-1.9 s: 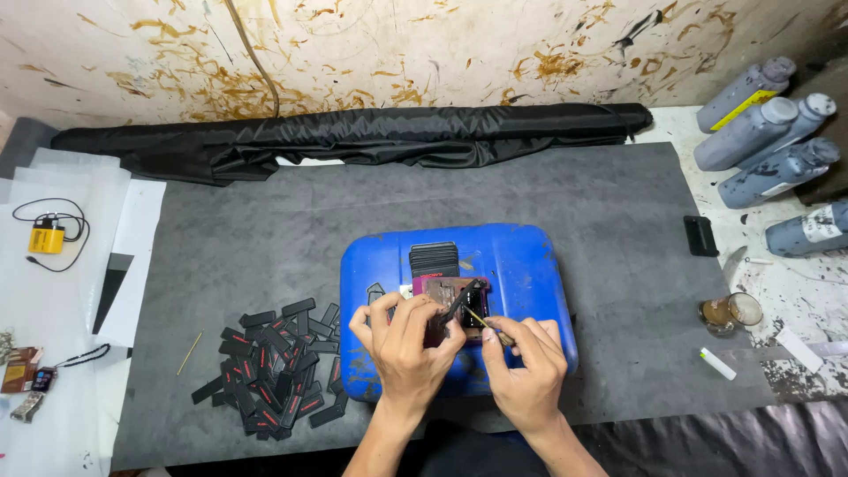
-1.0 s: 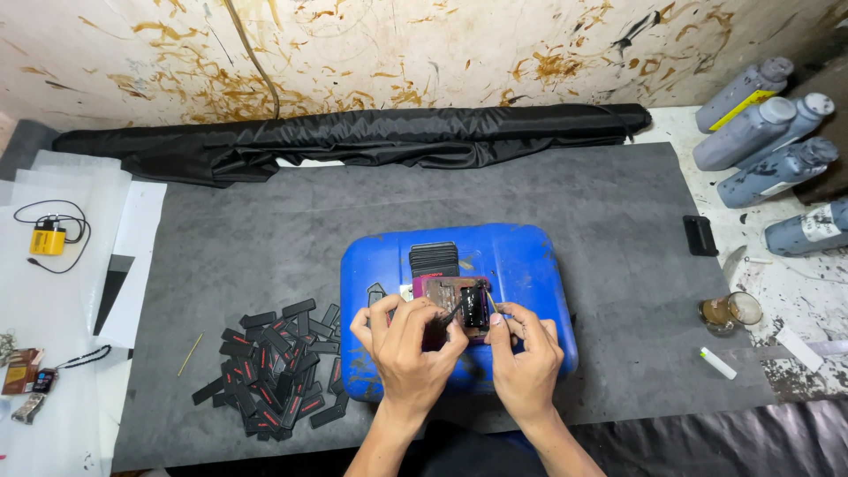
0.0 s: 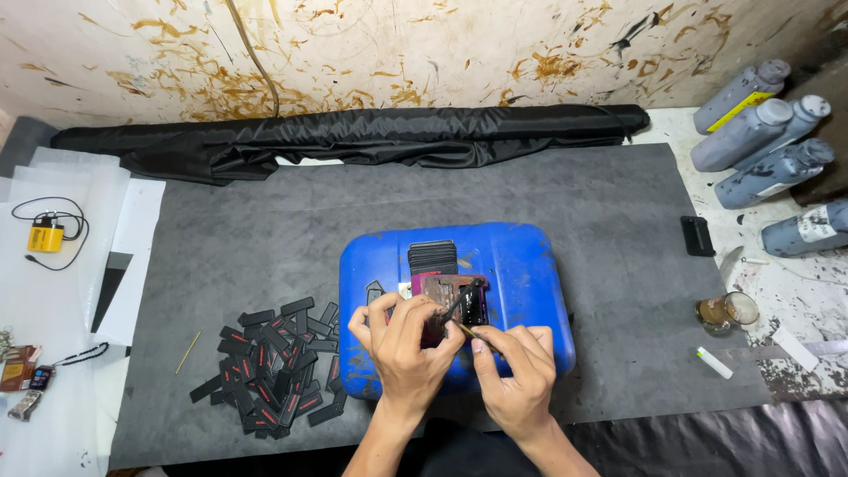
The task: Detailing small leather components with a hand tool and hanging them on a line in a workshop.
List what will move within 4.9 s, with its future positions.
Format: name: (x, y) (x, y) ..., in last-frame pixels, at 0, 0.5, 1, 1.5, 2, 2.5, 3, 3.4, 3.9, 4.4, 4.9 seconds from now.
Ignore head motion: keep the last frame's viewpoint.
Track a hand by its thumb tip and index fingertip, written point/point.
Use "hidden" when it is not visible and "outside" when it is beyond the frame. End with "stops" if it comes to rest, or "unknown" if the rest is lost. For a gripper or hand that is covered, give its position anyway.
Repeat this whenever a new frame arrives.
black leather tag with red lettering: (457, 303) (475, 349) (473, 389) (468, 370) (442, 329) (462, 301) (463, 303) (465, 303) (466, 306) (466, 311) (479, 386)
thin stick applicator tool: (477, 337) (539, 294) (470, 349) (511, 300) (506, 302) (484, 333) (486, 335) (490, 334) (489, 337) (495, 333) (486, 350)
left hand: (441, 315)/(439, 314) (451, 343)/(448, 342) (453, 374)/(453, 364) (448, 362)/(444, 350) (424, 333)/(418, 327) (447, 310)/(440, 310) (449, 313)/(441, 311) (451, 313)/(443, 311) (452, 316)/(444, 314) (453, 322)/(444, 316) (456, 373)/(457, 365)
right hand: (477, 339)/(475, 332) (548, 298)/(541, 293) (481, 349)/(479, 342) (513, 302)/(509, 298) (512, 303)/(508, 301) (488, 340)/(487, 333) (493, 339)/(494, 336) (497, 338)/(497, 336) (496, 343)/(497, 338) (501, 340)/(501, 335) (501, 349)/(495, 345)

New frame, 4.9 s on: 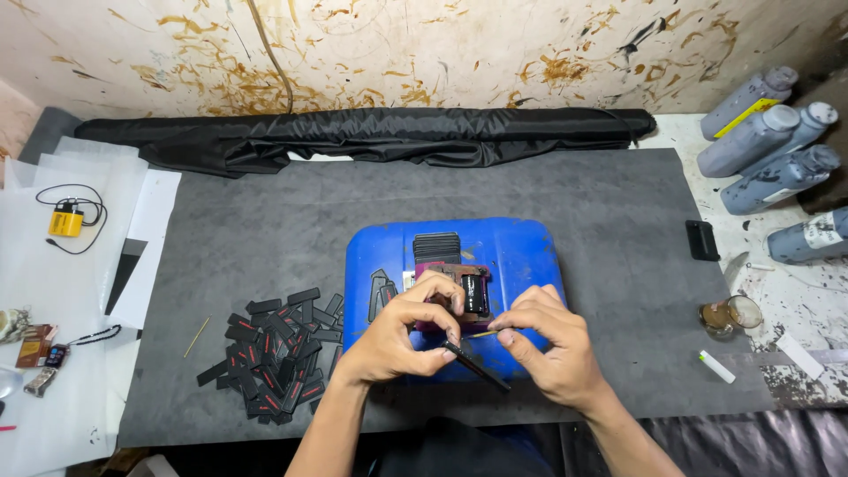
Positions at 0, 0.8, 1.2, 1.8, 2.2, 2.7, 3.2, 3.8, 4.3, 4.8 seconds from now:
black leather tag with red lettering: (477, 367) (477, 372) (477, 369) (474, 364) (469, 354) (479, 303) (478, 306) (461, 299) (401, 297) (456, 309)
thin stick applicator tool: (485, 334) (475, 339) (477, 339) (506, 358) (553, 347) (510, 309) (501, 314) (518, 310) (500, 283) (492, 286)
left hand: (455, 354)/(457, 347) (456, 359)/(456, 349) (457, 357)/(457, 350) (456, 350)/(455, 344) (452, 342)/(450, 335) (463, 321)/(451, 320) (464, 324)/(453, 322) (442, 315)/(438, 310) (386, 307)/(391, 299) (440, 318)/(437, 314)
right hand: (500, 333)/(494, 329) (489, 334)/(484, 336) (494, 335)/(486, 333) (519, 353)/(508, 352) (565, 344)/(547, 343) (513, 324)/(516, 315) (504, 324)/(505, 319) (524, 319)/(524, 313) (504, 291)/(504, 290) (490, 335)/(491, 297)

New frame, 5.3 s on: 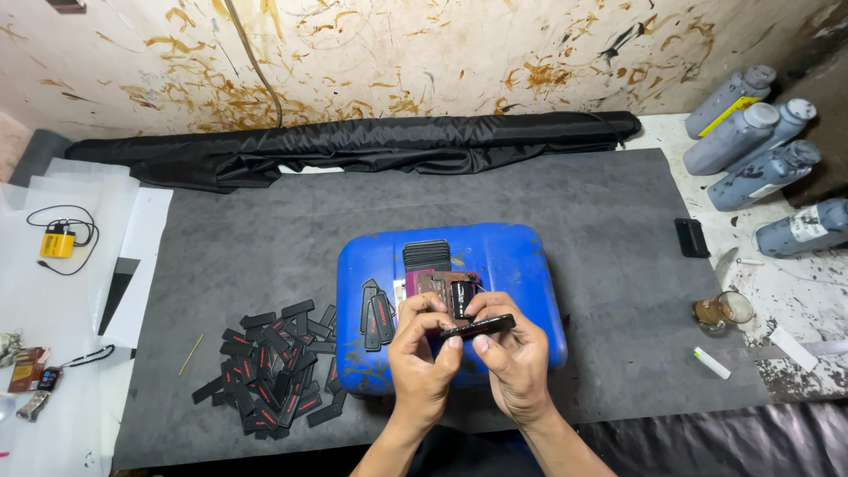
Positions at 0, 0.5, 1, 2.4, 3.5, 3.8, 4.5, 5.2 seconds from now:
black leather tag with red lettering: (478, 327) (476, 323) (461, 329) (640, 342) outside hidden hidden hidden
left hand: (459, 334)/(455, 332) (461, 345)/(457, 314) (464, 334)/(458, 328) (616, 335)/(619, 293) outside unknown
right hand: (475, 340)/(477, 327) (473, 332)/(474, 330) (464, 344)/(474, 342) (635, 351)/(630, 335) outside unknown

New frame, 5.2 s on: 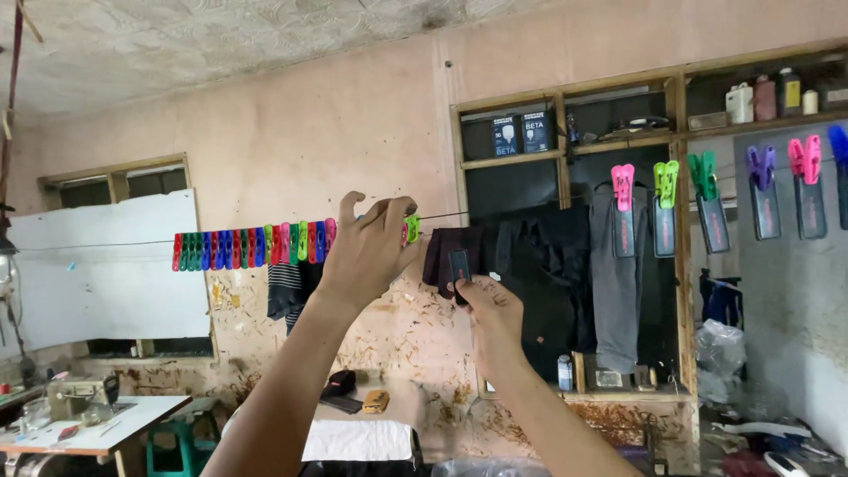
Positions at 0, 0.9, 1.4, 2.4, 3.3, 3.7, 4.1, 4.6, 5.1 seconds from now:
black leather tag with red lettering: (460, 274) (469, 258) (469, 254) (471, 247) (538, 239) (583, 235) stops
lime green clothespin: (412, 228) (457, 212) (462, 214) (468, 210) (536, 197) (581, 191) stops
left hand: (420, 234)/(411, 212) (460, 200)/(468, 195) (465, 204)/(474, 197) (477, 204)/(479, 208) (551, 185)/(538, 203) (602, 179)/(587, 179) (607, 175)/(589, 162) (557, 250)/(554, 230) outside
right hand: (458, 280)/(457, 283) (464, 268)/(463, 269) (466, 264)/(465, 265) (466, 251)/(468, 255) (557, 332)/(543, 320) (593, 345)/(582, 340) (606, 359)/(593, 356) (660, 428)/(638, 419) outside

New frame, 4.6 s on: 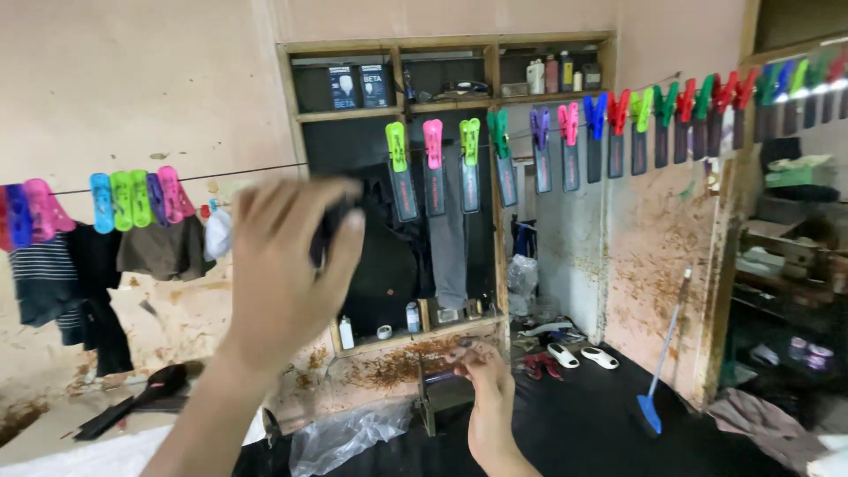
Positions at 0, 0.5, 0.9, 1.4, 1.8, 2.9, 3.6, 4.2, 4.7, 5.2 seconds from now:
left hand: (363, 211)/(361, 191) outside outside unknown
right hand: (470, 357)/(455, 353) outside outside unknown

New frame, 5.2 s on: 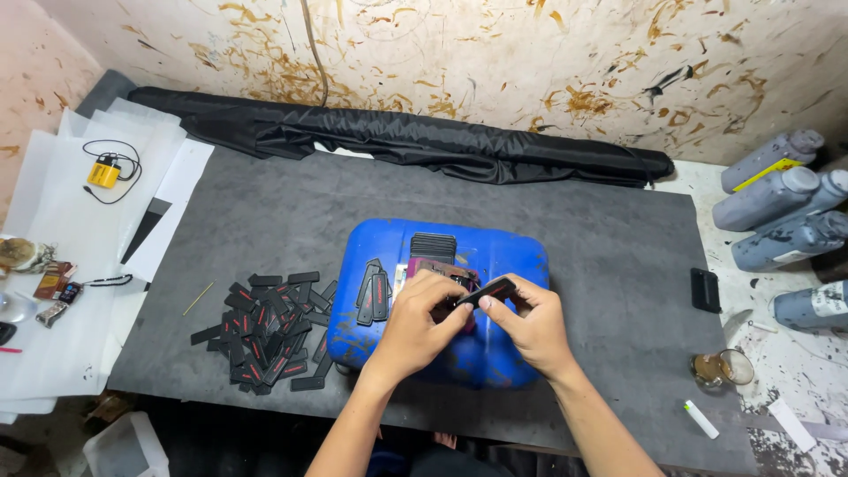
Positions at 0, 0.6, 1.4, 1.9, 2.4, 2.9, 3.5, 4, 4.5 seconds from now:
left hand: (470, 301)/(469, 295) (367, 287)/(374, 285) (369, 291)/(375, 290) (371, 294)/(377, 293) (371, 296)/(377, 295) (371, 298)/(377, 296) (371, 302)/(377, 299) (379, 303)/(384, 300) (384, 303)/(391, 300)
right hand: (482, 299)/(481, 302) (467, 291)/(469, 294) (469, 296)/(471, 296) (478, 298)/(479, 300) (469, 297)/(476, 298) (466, 296)/(474, 297) (466, 298)/(475, 297) (476, 300)/(488, 302) (489, 305)/(501, 307)

